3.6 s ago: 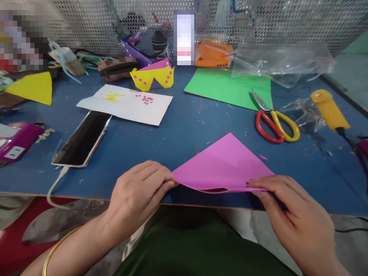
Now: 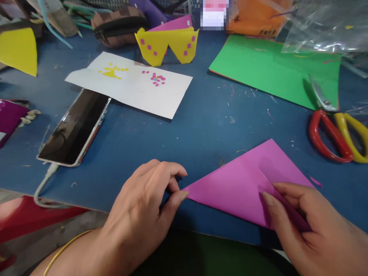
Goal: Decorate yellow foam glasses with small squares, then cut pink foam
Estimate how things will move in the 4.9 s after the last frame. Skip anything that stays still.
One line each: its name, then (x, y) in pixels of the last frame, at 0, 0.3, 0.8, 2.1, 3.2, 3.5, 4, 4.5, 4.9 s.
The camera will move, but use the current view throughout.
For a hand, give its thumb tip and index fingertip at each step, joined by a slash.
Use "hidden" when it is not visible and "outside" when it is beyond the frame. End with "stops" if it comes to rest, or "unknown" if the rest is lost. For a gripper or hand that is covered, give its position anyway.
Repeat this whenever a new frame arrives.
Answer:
pink foam sheet: (252, 184) (256, 185) (256, 184) (258, 181) (259, 180) (262, 180) (258, 179) stops
left hand: (180, 185)/(184, 177) (183, 194)/(198, 196) (208, 237)/(218, 203) (221, 235)/(238, 198) (215, 225)/(242, 198) (216, 223)/(243, 197) (213, 224)/(247, 204) (216, 226)/(242, 203) (217, 226)/(241, 202)
right hand: (262, 199)/(271, 191) (265, 197)/(270, 190) (266, 191)/(268, 186) (277, 218)/(312, 241) (308, 223)/(320, 237) (316, 226)/(323, 237) (322, 227)/(323, 235) (247, 257)/(257, 216) (248, 253)/(265, 216)

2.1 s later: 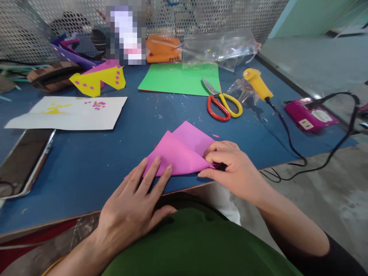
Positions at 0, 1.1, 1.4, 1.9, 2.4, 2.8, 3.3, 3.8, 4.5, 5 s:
left hand: (173, 203)/(170, 168) (168, 199)/(170, 166) (169, 197)/(170, 165) (168, 199)/(175, 169) (170, 199)/(175, 171) (170, 199)/(175, 171) (169, 198)/(172, 170) (186, 207)/(187, 172) (196, 202)/(203, 170) (198, 204)/(204, 171)
right hand: (198, 171)/(213, 173) (213, 165)/(220, 169) (217, 164)/(221, 169) (222, 164)/(223, 168) (186, 207)/(183, 174) (189, 205)/(189, 172) (195, 202)/(197, 171) (195, 201)/(195, 171) (216, 167)/(218, 168) (220, 172)/(216, 167)

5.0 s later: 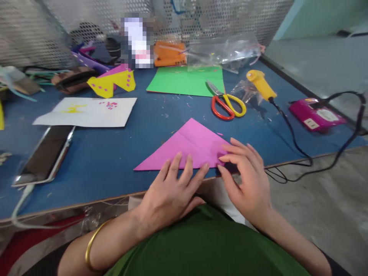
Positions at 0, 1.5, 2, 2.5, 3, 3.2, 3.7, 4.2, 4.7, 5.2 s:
pink foam sheet: (187, 149) (182, 153) (166, 130) (147, 85) (147, 89) (142, 90) (146, 93) (151, 93) (140, 91) (123, 85)
scissors with red and yellow handles: (225, 102) (225, 102) (225, 102) (225, 102) (225, 102) (225, 102) (225, 102) (225, 102) (217, 102) (228, 96)
left hand: (201, 197)/(207, 166) (132, 178)/(135, 166) (108, 150)/(106, 153) (36, 16)/(44, 46) (125, 74)/(126, 76) (122, 71)/(121, 75) (130, 78)/(130, 79) (141, 87)/(140, 87) (130, 79)/(128, 79) (112, 72)/(110, 71)
right hand: (223, 167)/(219, 162) (211, 163)/(209, 156) (219, 144)/(217, 135) (184, 86)/(185, 83) (180, 81)/(180, 83) (188, 80)/(184, 87) (185, 92)/(188, 97) (191, 88)/(195, 101) (217, 108)/(219, 103) (220, 103)/(216, 94)

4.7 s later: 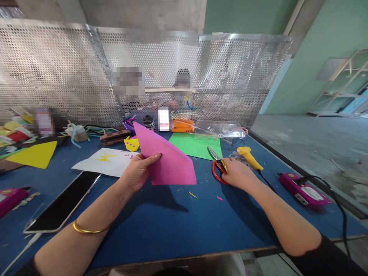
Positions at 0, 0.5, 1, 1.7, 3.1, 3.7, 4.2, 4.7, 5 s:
pink foam sheet: (166, 159) (157, 156) (159, 160) (164, 166) (166, 170) (166, 169) (167, 174) stops
scissors with red and yellow handles: (220, 165) (227, 165) (218, 215) (215, 219) (215, 221) (214, 222) (211, 225) stops
left hand: (163, 154)/(160, 151) (154, 150)/(151, 147) (154, 150)/(153, 147) (160, 157)/(159, 150) (163, 160)/(162, 154) (163, 159)/(163, 154) (165, 163)/(165, 157) stops
right hand: (220, 170)/(222, 166) (222, 171)/(218, 162) (249, 261)/(208, 202) (221, 235)/(207, 202) (213, 235)/(205, 206) (215, 237)/(204, 210) (219, 258)/(202, 208) (214, 242)/(203, 210) (209, 238)/(198, 214)

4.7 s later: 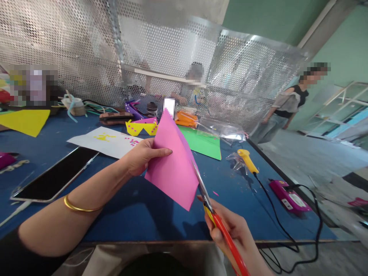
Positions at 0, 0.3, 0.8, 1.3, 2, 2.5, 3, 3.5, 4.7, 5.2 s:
pink foam sheet: (173, 163) (174, 163) (170, 166) (169, 169) (170, 171) (169, 173) (168, 158) (171, 140) (182, 192) (189, 199)
scissors with red and yellow handles: (212, 213) (212, 214) (211, 215) (207, 211) (205, 211) (205, 213) (216, 219) (217, 178) (214, 155) (215, 154)
left hand: (174, 152)/(172, 146) (174, 152)/(172, 146) (170, 143)/(169, 143) (172, 149)/(169, 146) (173, 151)/(171, 147) (172, 150)/(171, 147) (165, 140)/(162, 137) (156, 131)/(155, 127) (176, 161)/(180, 155) (184, 186)/(188, 182)
right hand: (214, 229)/(201, 200) (210, 225)/(197, 204) (207, 226)/(195, 211) (212, 235)/(193, 200) (201, 222)/(189, 212) (209, 243)/(192, 200) (229, 256)/(202, 210) (208, 166)/(211, 159) (205, 165)/(206, 148) (206, 164)/(201, 150)

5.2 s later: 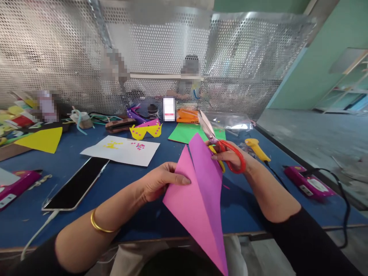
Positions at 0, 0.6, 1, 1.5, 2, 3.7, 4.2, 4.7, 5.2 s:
pink foam sheet: (198, 195) (202, 184) (200, 173) (157, 137) (146, 135) (153, 140) stops
scissors with red and yellow handles: (220, 147) (222, 144) (222, 141) (220, 143) (216, 158) (216, 160) (217, 162) (217, 163) (215, 164)
left hand: (191, 183)/(195, 179) (197, 193)/(203, 183) (196, 181)/(199, 172) (163, 142)/(162, 137) (149, 140)/(146, 130) (153, 140)/(151, 137) (157, 142)/(158, 136) (157, 145)/(156, 137) (157, 145)/(155, 136)
right hand: (212, 158)/(206, 145) (213, 152)/(209, 141) (212, 146)/(212, 135) (219, 142)/(204, 138) (224, 163)/(203, 162) (223, 155)/(201, 169) (220, 160)/(201, 168) (218, 163)/(200, 170) (219, 165)/(199, 172)

